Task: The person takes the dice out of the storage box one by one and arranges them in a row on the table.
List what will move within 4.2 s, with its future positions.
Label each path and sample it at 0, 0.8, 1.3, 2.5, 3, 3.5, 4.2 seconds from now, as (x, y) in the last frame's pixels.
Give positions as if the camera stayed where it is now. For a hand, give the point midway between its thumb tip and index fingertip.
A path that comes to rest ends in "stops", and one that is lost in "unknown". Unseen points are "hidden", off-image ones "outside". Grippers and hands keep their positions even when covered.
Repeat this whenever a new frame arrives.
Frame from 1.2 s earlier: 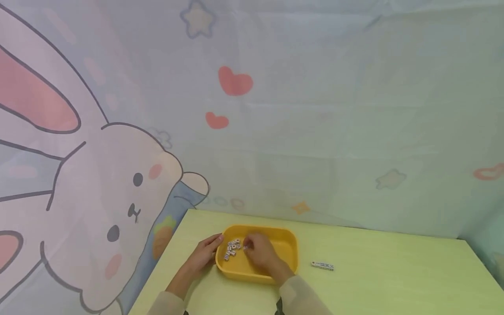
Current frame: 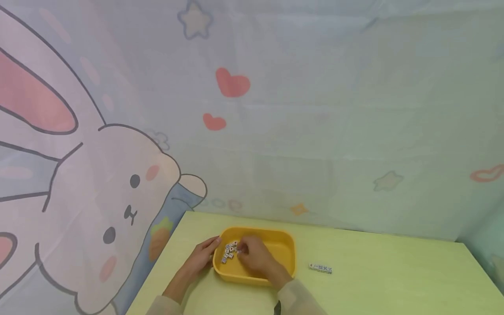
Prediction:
small white die: (239, 250) (293, 245) (336, 269) hidden (333, 273) stops
right hand: (239, 246) (287, 241) (328, 263) (289, 244) (244, 238) (236, 242) (237, 249)

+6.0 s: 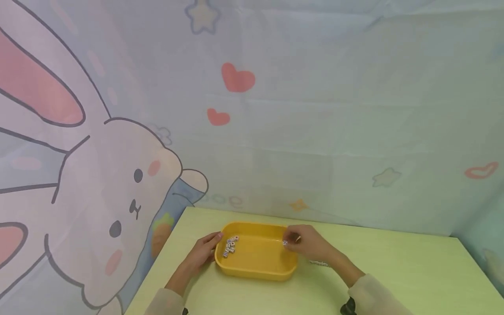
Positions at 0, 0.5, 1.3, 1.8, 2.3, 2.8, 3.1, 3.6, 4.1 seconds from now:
small white die: (285, 243) (328, 251) (336, 267) stops
right hand: (281, 239) (321, 246) (329, 262) (327, 261) (315, 250) (276, 235) (262, 233) (251, 234) (239, 234)

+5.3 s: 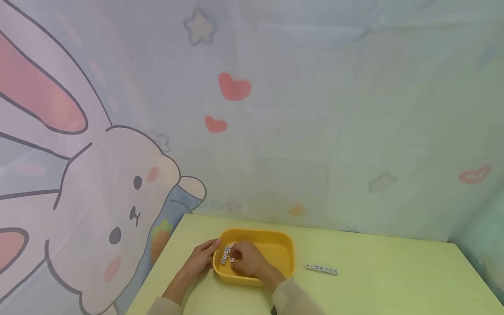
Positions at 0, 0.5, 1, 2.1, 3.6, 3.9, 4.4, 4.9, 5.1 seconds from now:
small white die: (232, 260) (233, 261) (237, 256) (299, 246) (339, 270) stops
right hand: (233, 254) (233, 257) (237, 252) (293, 243) (330, 264) (328, 264) (328, 263) (326, 260) (320, 253)

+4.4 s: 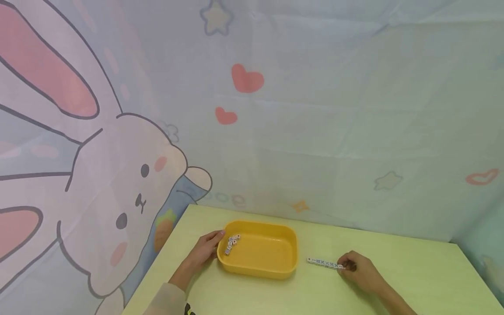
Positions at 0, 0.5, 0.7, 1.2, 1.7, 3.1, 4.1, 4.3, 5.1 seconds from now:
small white die: hidden hidden hidden hidden hidden (225, 254) (229, 256) (230, 251) (251, 242)
right hand: (330, 260) (329, 257) (323, 249) (285, 240) (252, 233) (227, 248) (230, 251) (231, 246) (250, 239)

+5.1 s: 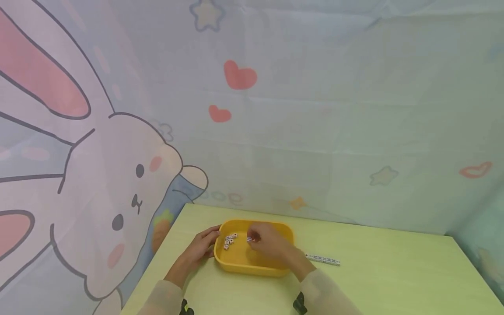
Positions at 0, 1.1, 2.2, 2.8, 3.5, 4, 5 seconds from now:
small white die: (249, 240) (310, 240) (343, 261) stops
right hand: (248, 237) (303, 236) (336, 257) (333, 258) (306, 241) (267, 232) (231, 235)

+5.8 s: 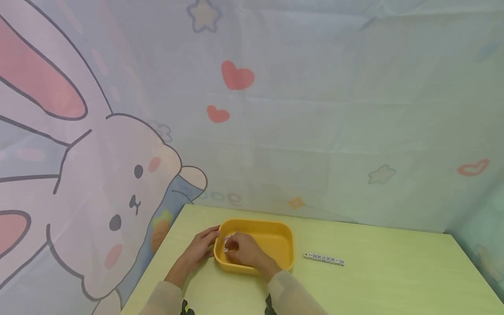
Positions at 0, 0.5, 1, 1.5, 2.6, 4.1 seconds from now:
small white die: (226, 250) (226, 255) (227, 256) (227, 255) (261, 245) (349, 262)
right hand: (227, 246) (228, 250) (228, 252) (227, 251) (258, 241) (340, 257)

